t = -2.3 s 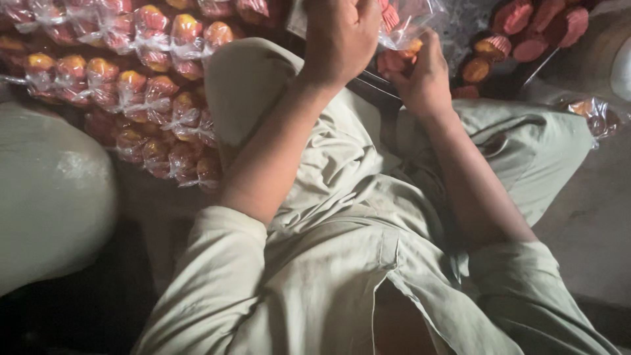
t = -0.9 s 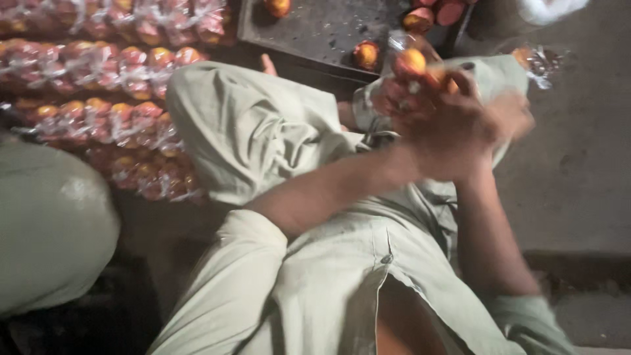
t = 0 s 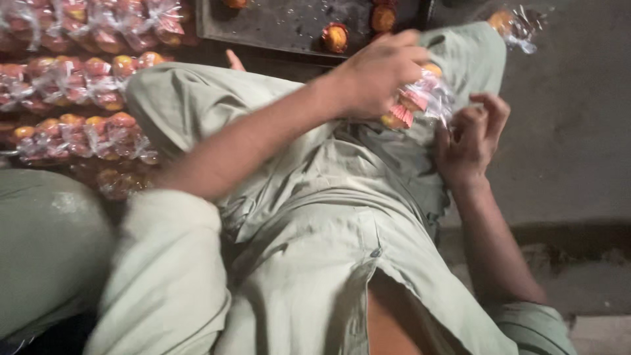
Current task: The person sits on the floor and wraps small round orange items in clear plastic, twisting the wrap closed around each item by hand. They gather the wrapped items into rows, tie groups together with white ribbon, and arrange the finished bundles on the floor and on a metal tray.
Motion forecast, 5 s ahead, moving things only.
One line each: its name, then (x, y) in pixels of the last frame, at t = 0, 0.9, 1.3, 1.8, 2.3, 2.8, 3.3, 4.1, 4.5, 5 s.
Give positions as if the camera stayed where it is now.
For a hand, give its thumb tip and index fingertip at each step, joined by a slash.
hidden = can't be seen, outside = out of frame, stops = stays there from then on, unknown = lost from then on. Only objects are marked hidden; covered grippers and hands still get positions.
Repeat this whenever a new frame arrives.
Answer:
clear plastic bag of cupcakes: (416, 97) (381, 70) (440, 90) (428, 107) (403, 109) (159, 22) outside stops
clear plastic bag of cupcakes: hidden hidden hidden hidden hidden hidden hidden (350, 107) (327, 72) (321, 61)
left hand: (404, 95)/(413, 85) (367, 122)/(383, 114) (455, 136)/(474, 92) (435, 153)/(460, 101) (418, 122)/(422, 110) (125, 12)/(121, 14) (246, 63)/(240, 59) (319, 87)/(321, 79) (282, 20)/(275, 41) (306, 51)/(287, 55)
right hand: (445, 118)/(458, 116) (391, 135)/(389, 98) (463, 116)/(473, 105) (442, 154)/(442, 144) (435, 126)/(443, 105) (419, 84)/(424, 81) outside (392, 74)/(391, 70) (386, 58)/(397, 30) (352, 89)/(355, 87)

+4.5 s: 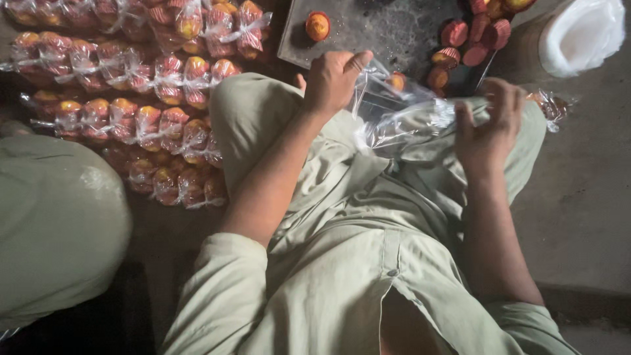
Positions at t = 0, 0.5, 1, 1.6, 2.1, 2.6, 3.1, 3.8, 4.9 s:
clear plastic bag of cupcakes: (396, 110) (397, 100) (410, 104) (401, 123) (288, 37) (300, 34) (425, 26) (396, 55) (400, 118)
orange cupcake in red liner: (317, 26) (317, 26) (317, 26) (317, 26) (323, 21) (358, 52) (398, 86) (390, 121) hidden
orange cupcake in red liner: (396, 82) (396, 82) (396, 82) (396, 82) (418, 56) (443, 32) (423, 79) (405, 110) hidden
left hand: (368, 60)/(354, 76) (384, 90)/(367, 90) (409, 136)/(405, 132) (384, 102)/(385, 99) (339, 15)/outside (333, 28)/outside (411, 71)/(426, 59) (381, 86)/(388, 83) (410, 91)/(434, 74)
right hand: (459, 109)/(478, 88) (420, 128)/(426, 128) (424, 120)/(437, 98) (413, 135)/(408, 105) (410, 59)/(421, 49) (445, 30)/(462, 12) (419, 82)/(446, 72) (399, 115)/(433, 88) (395, 110)/(395, 96)

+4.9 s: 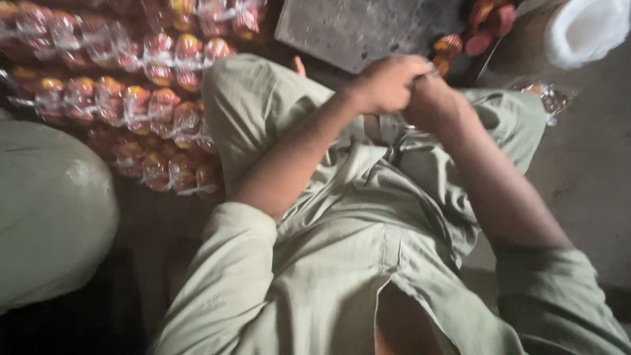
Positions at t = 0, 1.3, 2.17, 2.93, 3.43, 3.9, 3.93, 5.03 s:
clear plastic bag of cupcakes: (399, 108) (384, 8) (351, 1) outside outside outside outside (366, 9)
left hand: (411, 81)/(436, 64) (353, 2)/outside outside outside outside outside outside outside
right hand: (394, 100)/(395, 86) (446, 32)/(456, 26) (385, 56)/(385, 43) (363, 35)/(366, 24) unknown

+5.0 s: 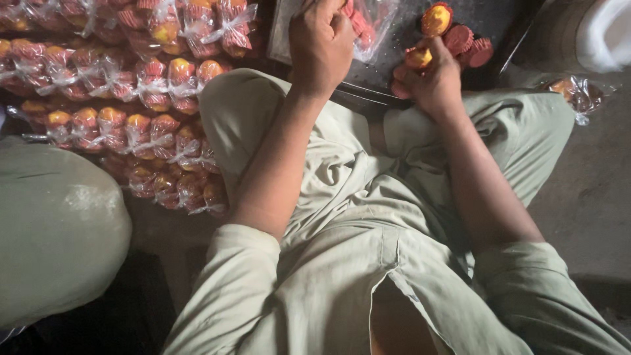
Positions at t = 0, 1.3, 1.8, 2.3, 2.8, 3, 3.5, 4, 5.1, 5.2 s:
clear plastic bag of cupcakes: (363, 25) (418, 81) (475, 153) (469, 135) (426, 154) (394, 179) (468, 140) (486, 154) (250, 104) (206, 103)
left hand: (334, 12)/(345, 3) (490, 107)/(521, 91) (544, 215)/(551, 219) (504, 204)/(504, 195) (409, 159)/(419, 143) (382, 190)/(378, 188) (439, 176)/(445, 169) (489, 198)/(530, 159) (208, 112)/(202, 100) (139, 104)/(131, 90)
right hand: (399, 75)/(419, 49) (460, 124)/(456, 105) (489, 192)/(475, 170) (488, 228)/(492, 218) (447, 176)/(449, 162) (428, 208)/(412, 184) (452, 187)/(464, 162) (525, 174)/(531, 178) (427, 147)/(429, 132) (425, 152)/(425, 137)

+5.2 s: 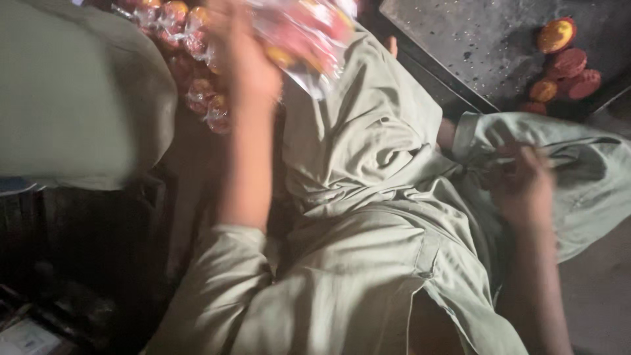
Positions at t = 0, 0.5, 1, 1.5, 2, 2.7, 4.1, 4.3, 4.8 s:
clear plastic bag of cupcakes: (301, 37) (260, 7) stops
clear plastic bag of cupcakes: hidden hidden hidden outside outside (567, 117) (515, 123) (499, 98) outside
left hand: (247, 8)/outside outside (440, 45)/(448, 27) outside (581, 162)/outside (500, 94)/(495, 95) (512, 116)/(531, 105) (466, 82)/(467, 72) (563, 37)/outside
right hand: (495, 161)/(503, 147) outside outside outside (597, 167)/(600, 159) outside (488, 150)/(502, 127) (544, 124)/(548, 90) unknown

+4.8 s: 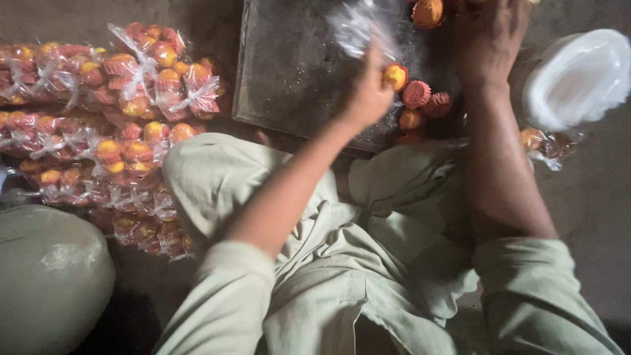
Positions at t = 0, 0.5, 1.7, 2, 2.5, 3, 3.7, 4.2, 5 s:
clear plastic bag of cupcakes: (360, 30) (343, 22) (375, 142) (367, 190) (365, 188) (322, 127) (318, 103) (306, 108) (327, 109)
orange cupcake in red liner: (394, 77) (358, 67) (354, 163) hidden hidden hidden hidden hidden hidden
orange cupcake in red liner: (416, 94) (416, 94) (416, 94) (416, 94) (416, 94) (416, 94) (443, 95) hidden hidden
orange cupcake in red liner: (438, 104) (438, 104) (438, 104) (438, 104) (438, 104) (447, 103) (459, 101) hidden hidden
handful of cupcakes in red liners: hidden (469, 12) (413, 186) (377, 218) (343, 171) (314, 131) (315, 105) (301, 106) (325, 109)
left hand: (388, 80)/(375, 22) (363, 68)/(365, 33) (359, 163)/(364, 153) (349, 168)/(372, 150) (377, 175)/(401, 160) (301, 121)/(316, 104) (290, 98)/(306, 76) (286, 102)/(300, 82) (305, 107)/(325, 84)

